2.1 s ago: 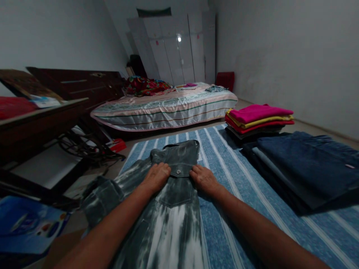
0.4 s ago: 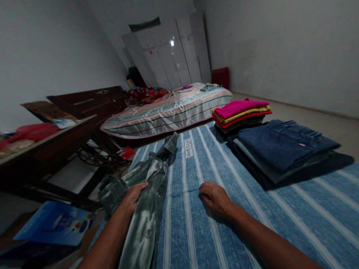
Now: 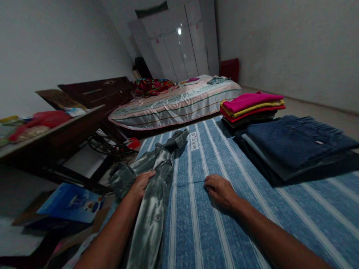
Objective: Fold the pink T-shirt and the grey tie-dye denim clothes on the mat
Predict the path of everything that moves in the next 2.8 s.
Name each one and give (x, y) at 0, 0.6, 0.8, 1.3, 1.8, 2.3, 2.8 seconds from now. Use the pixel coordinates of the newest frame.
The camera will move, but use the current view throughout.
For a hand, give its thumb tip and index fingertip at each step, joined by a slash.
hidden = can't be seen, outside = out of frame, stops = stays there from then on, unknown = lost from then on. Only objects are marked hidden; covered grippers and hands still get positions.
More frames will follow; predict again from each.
grey tie-dye denim jacket: (153, 191) (157, 197) (159, 196) (162, 189) (167, 192) (154, 219) (152, 217)
left hand: (157, 174)/(157, 174) (177, 217)/(179, 194) (177, 223)/(179, 197) (183, 229)/(184, 201) (174, 238)/(178, 214) outside/(118, 253) outside/(111, 265)
right hand: (209, 187)/(204, 190) (209, 189)/(204, 190) (206, 177)/(204, 175) (183, 144)/(186, 143) (192, 148)/(194, 141) (179, 172)/(176, 171) (127, 189)/(132, 185)

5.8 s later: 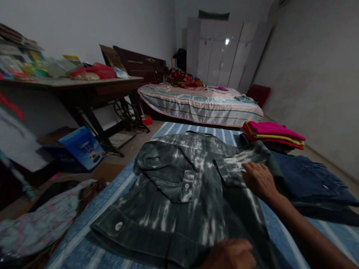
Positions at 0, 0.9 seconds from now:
grey tie-dye denim jacket: (196, 191) (195, 199)
left hand: (243, 263)/(244, 262) (126, 210)/(125, 211)
right hand: (245, 172)/(243, 171) (200, 261)/(195, 248)

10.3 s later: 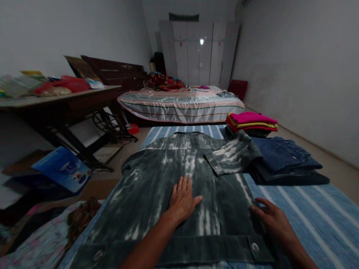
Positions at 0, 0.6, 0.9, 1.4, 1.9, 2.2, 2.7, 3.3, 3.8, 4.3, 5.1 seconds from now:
left hand: (200, 196)/(191, 181) (203, 199)/(193, 182) (204, 199)/(193, 182) (204, 209)/(193, 189) (203, 209)/(194, 189) (203, 209)/(195, 189) (205, 209)/(197, 189) (205, 209)/(197, 189) (201, 212)/(196, 192) (190, 212)/(187, 191) (176, 219)/(184, 203)
right hand: (251, 204)/(253, 200) (250, 210)/(255, 216) (253, 210)/(256, 217) (251, 209)/(255, 216) (252, 210)/(257, 217) (253, 210)/(256, 214) (256, 208)/(257, 210) (231, 210)/(227, 201) (233, 205)/(233, 199) (232, 201)/(231, 191) (170, 176)/(173, 167)

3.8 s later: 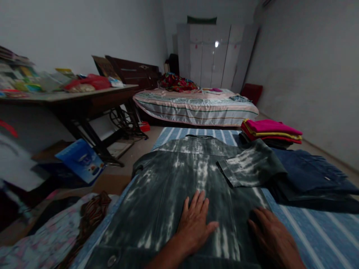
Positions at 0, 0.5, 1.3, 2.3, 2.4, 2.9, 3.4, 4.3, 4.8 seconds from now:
grey tie-dye denim jacket: (194, 198) (194, 198) (194, 198) (195, 191) stops
left hand: (215, 224)/(208, 201) (203, 221)/(199, 198) (187, 226)/(195, 209) (148, 173)/(142, 179) (147, 173)/(144, 176) (147, 176)/(147, 174) (150, 177)/(150, 178) (143, 175)/(148, 175) (140, 176)/(145, 179)
right hand: (250, 221)/(249, 213) (247, 215)/(245, 204) (182, 179)/(184, 170) stops

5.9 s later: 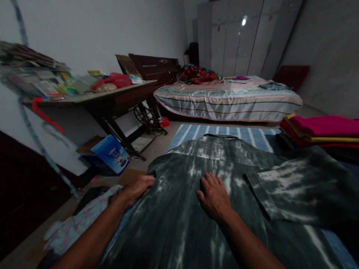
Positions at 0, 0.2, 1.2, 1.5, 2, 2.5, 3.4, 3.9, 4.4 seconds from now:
right hand: (199, 191)/(201, 179) (199, 191)/(201, 178) (196, 192)/(201, 177) (197, 192)/(201, 178) (196, 192)/(201, 177) (196, 192)/(200, 179) (197, 155)/(201, 153) stops

